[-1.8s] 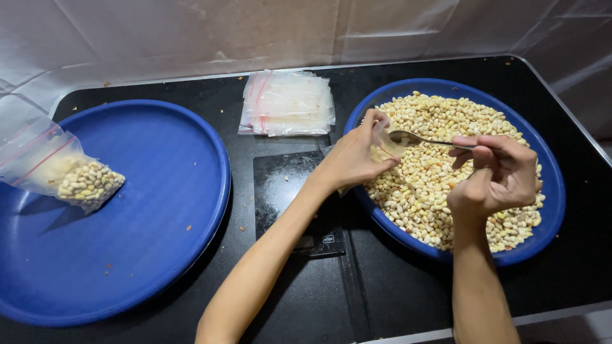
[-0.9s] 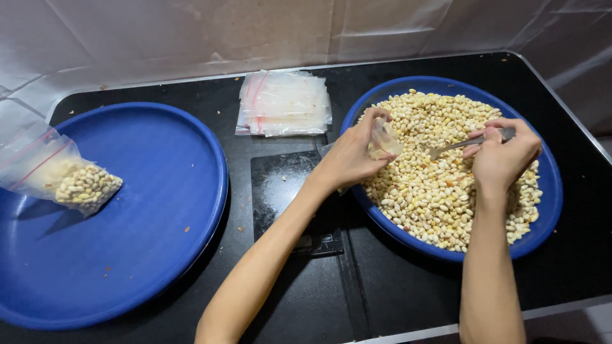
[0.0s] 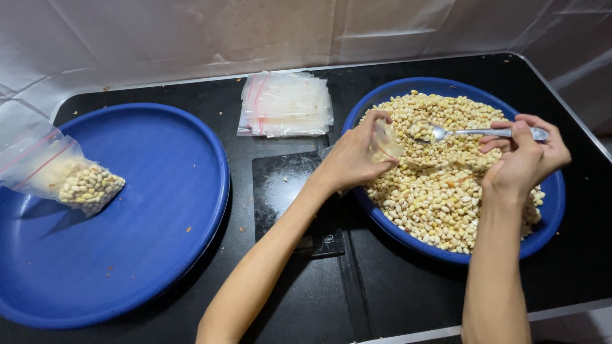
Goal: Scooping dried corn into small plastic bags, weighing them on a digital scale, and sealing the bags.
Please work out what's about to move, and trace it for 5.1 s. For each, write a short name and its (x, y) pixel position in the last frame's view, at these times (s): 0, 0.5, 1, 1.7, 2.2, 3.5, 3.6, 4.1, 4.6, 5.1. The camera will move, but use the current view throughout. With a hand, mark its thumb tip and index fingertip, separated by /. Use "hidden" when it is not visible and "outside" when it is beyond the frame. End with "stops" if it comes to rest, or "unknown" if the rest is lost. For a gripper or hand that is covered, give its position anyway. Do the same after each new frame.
metal spoon: (474, 132) (442, 128) (451, 146) (471, 135) (472, 126) (443, 150) (443, 150) (474, 133) (453, 128) (491, 139)
small clear zip bag of corn: (382, 147) (380, 145) (369, 139) (375, 141) stops
left hand: (392, 164)/(389, 125) (395, 158)/(386, 125) (391, 136)/(377, 118) (400, 139)/(378, 113) (401, 148)/(388, 114) (395, 140)/(387, 106) (396, 142)/(387, 108) (397, 147)/(392, 112) stops
right hand: (514, 123)/(515, 119) (477, 117)/(473, 119) (476, 119)/(468, 115) (510, 120)/(509, 121) (530, 119)/(530, 118) (462, 130)/(457, 134) (464, 133)/(456, 134) (512, 120)/(509, 120) (500, 113)/(496, 111) (537, 119)/(535, 116)

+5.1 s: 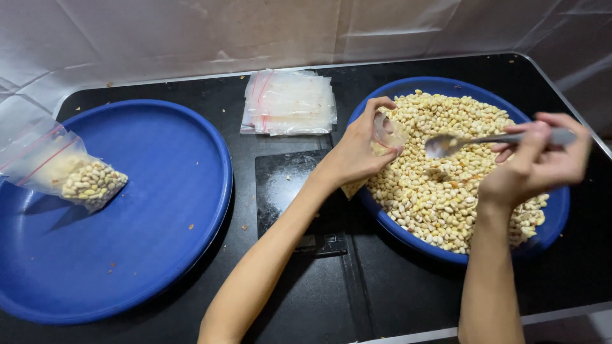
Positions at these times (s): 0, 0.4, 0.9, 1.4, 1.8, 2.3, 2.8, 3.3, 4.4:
metal spoon: (495, 140) (446, 152) (470, 142) (490, 123) (446, 130) (457, 141) (439, 157) stops
small clear zip bag of corn: (382, 141) (384, 141) (375, 128) (385, 139) (385, 140) (373, 131) (369, 123) (349, 143) (300, 177)
left hand: (399, 147)/(395, 111) (400, 148)/(395, 111) (396, 128)/(381, 95) (400, 146)/(392, 106) (400, 145)/(393, 106) (397, 130)/(381, 96) (394, 120)/(374, 82) (342, 177)/(318, 112) (276, 180)/(278, 180)
right hand: (544, 120)/(541, 117) (470, 131)/(463, 126) (510, 124)/(508, 121) (545, 116)/(540, 115) (489, 116)/(484, 116) (492, 118)/(485, 113) (409, 137)/(433, 103) (348, 174)/(357, 146) (306, 188)/(305, 170)

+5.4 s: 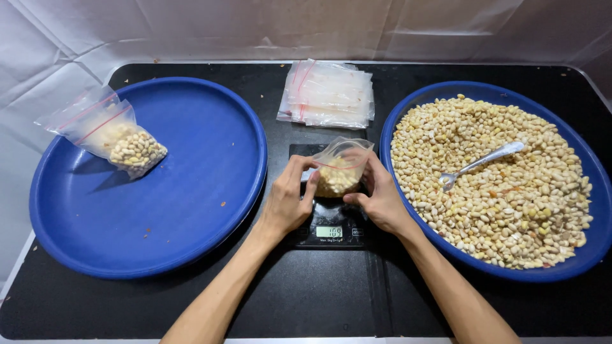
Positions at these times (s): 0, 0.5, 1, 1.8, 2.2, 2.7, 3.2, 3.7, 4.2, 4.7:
small clear zip bag of corn: (338, 170) (338, 168) (341, 174) (407, 146) (432, 146) (433, 148) (442, 148) (411, 147) (420, 147) (357, 169)
left hand: (317, 174)/(317, 170) (318, 175)/(318, 171) (316, 177)/(315, 179) (320, 177)/(319, 170) (326, 182)/(327, 175) (328, 183)/(329, 176) (329, 184)/(329, 178) (328, 183)/(330, 176) (328, 183)/(330, 177) (322, 178)/(323, 156)
right hand: (337, 200)/(344, 151) (338, 199)/(345, 157) (335, 201)/(342, 165) (394, 147)/(391, 144) (429, 141)/(421, 144) (433, 141)/(427, 152) (458, 137)/(435, 151) (384, 150)/(397, 142) (409, 144)/(413, 141) (339, 180)/(344, 174)

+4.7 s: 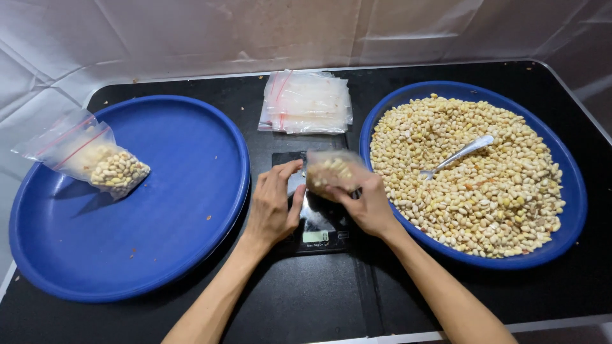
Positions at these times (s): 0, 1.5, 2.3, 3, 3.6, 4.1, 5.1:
small clear zip bag of corn: (335, 173) (323, 182) (347, 159) (384, 147) (326, 176) (326, 176) (323, 187)
right hand: (318, 185)/(323, 179) (316, 204)/(320, 170) (326, 180)/(338, 171) (351, 159)/(360, 158) (319, 191)/(322, 185) (320, 193)/(324, 178) (313, 209)/(317, 178)

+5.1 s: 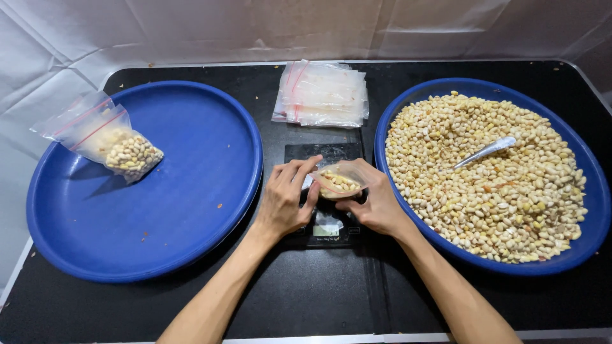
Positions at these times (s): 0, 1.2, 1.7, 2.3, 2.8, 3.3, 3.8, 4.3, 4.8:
left hand: (318, 183)/(321, 157) (313, 184)/(312, 165) (316, 186)/(312, 167) (317, 186)/(313, 164) (309, 175)/(308, 159) (308, 172)/(305, 173) (314, 182)/(309, 165) stops
right hand: (326, 203)/(332, 172) (334, 199)/(342, 163) (335, 198)/(345, 159) (339, 196)/(349, 155) (362, 166)/(364, 165) (363, 165)/(366, 168) (361, 171)/(366, 161) stops

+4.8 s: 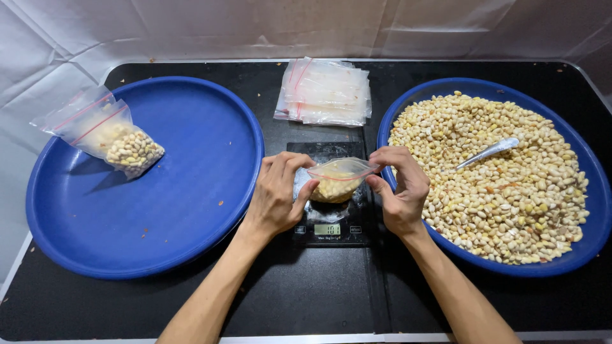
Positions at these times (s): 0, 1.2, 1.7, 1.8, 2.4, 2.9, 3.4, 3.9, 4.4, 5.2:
small clear zip bag of corn: (336, 181) (336, 188) (336, 189) (337, 190) (337, 190) (338, 190) stops
left hand: (317, 180)/(312, 164) (317, 181)/(317, 176) (323, 186)/(320, 178) (322, 183)/(322, 180) (327, 186)/(327, 179) (328, 188)/(330, 181) (329, 188)/(331, 182) (333, 189)/(336, 181) (335, 192)/(342, 185) (337, 189)/(343, 186)
right hand: (365, 171)/(370, 161) (363, 172)/(367, 175) (365, 172)/(366, 176) (365, 173)/(366, 177) (361, 176)/(362, 179) (359, 177)/(360, 180) (352, 180)/(354, 184) (349, 184)/(349, 186) stops

